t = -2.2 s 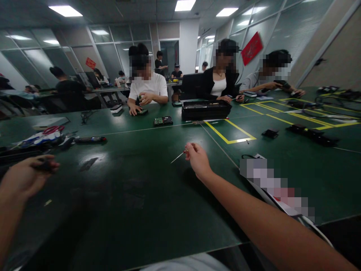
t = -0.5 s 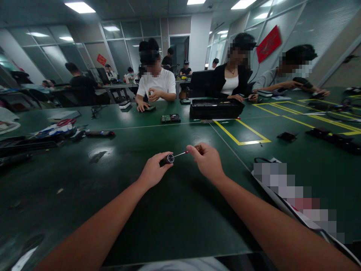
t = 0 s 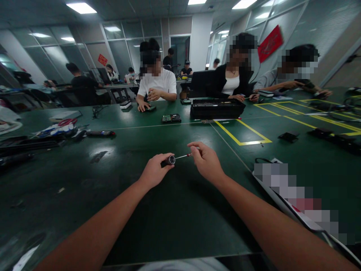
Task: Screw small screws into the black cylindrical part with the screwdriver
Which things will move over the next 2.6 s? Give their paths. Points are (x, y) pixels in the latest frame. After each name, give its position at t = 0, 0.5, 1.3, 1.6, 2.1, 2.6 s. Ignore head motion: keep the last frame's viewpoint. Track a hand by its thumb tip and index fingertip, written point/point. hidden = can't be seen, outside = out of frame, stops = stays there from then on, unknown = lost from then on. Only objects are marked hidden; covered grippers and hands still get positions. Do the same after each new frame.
small screwdriver with red and black handle: (188, 155) (187, 156) (188, 155) (187, 156) (191, 153) (194, 148)
black cylindrical part: (169, 161) (168, 160) (168, 161) (167, 161) (168, 160) (162, 154)
left hand: (171, 165)/(175, 155) (170, 165)/(173, 155) (171, 165)/(174, 155) (170, 165)/(174, 155) (170, 163)/(174, 153) (168, 157)/(167, 147)
right hand: (192, 148)/(187, 148) (189, 150)/(185, 144) (190, 148)/(186, 147) (190, 148)/(187, 150) (197, 141)/(196, 148) (199, 142)/(199, 144)

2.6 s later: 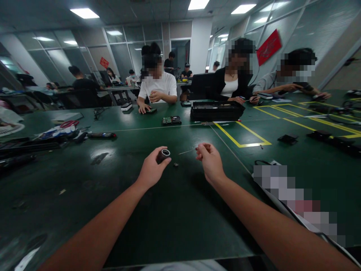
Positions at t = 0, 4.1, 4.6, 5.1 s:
right hand: (199, 144)/(199, 147) (195, 146)/(196, 150) (195, 145)/(196, 150) (193, 144)/(194, 152)

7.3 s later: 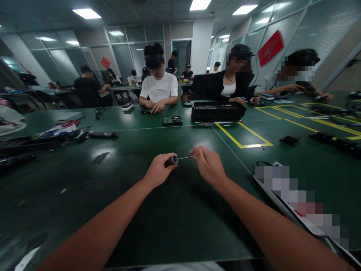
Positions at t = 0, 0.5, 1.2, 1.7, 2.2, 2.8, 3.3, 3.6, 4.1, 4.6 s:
right hand: (193, 149)/(188, 155) (192, 150)/(189, 150) (193, 150)/(193, 147) (199, 143)/(198, 148) (195, 145)/(194, 150) (194, 147)/(191, 154) (194, 150)/(190, 149) (194, 149)/(190, 151) (192, 149)/(190, 153) (201, 143)/(199, 149)

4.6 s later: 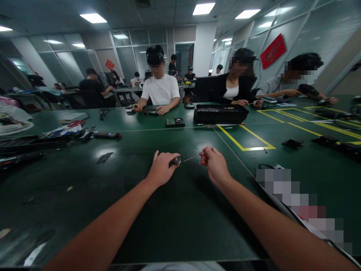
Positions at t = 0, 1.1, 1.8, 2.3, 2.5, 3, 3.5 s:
black cylindrical part: (175, 161) (176, 163) (176, 164) (176, 164) (176, 163) (169, 154) (186, 160)
left hand: (177, 164)/(180, 157) (179, 167)/(180, 159) (179, 168)/(181, 160) (179, 169)/(181, 160) (178, 167)/(180, 159) (177, 155)/(175, 152) (189, 164)/(189, 164)
right hand: (204, 145)/(202, 151) (199, 149)/(197, 152) (198, 150)/(196, 153) (198, 150)/(197, 153) (200, 149)/(198, 151) (203, 147)/(200, 146) (204, 147)/(201, 146)

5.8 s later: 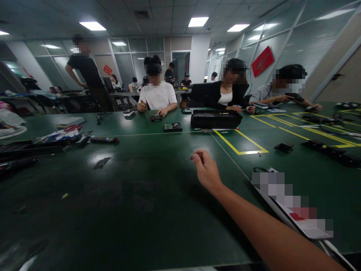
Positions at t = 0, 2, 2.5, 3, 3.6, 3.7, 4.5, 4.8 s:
black cylindrical part: hidden hidden hidden (55, 168) (176, 170) (174, 175) (173, 169) (172, 168)
right hand: (195, 155)/(192, 156) (194, 155)/(191, 157) (193, 155)/(191, 156) (190, 156)/(189, 158) (194, 154)/(193, 156) (195, 154)/(195, 159) (193, 155)/(193, 157) (194, 152)/(199, 163)

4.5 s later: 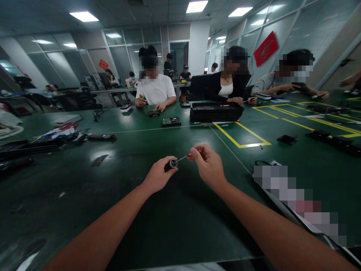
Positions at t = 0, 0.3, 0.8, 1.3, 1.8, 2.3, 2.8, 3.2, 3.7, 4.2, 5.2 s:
left hand: (176, 168)/(178, 160) (176, 167)/(177, 158) (176, 167)/(177, 158) (175, 167)/(176, 158) (173, 164)/(174, 155) (173, 163)/(173, 155) (173, 165)/(173, 156) (173, 165)/(174, 157) (174, 167)/(175, 158) stops
right hand: (191, 149)/(191, 152) (192, 147)/(197, 158) (194, 145)/(203, 162) (194, 145)/(206, 164) (191, 148)/(201, 166) (190, 150)/(203, 167) (188, 151)/(199, 166) (189, 153)/(187, 156) (190, 152)/(187, 154) (198, 144)/(197, 150) (191, 150)/(189, 155)

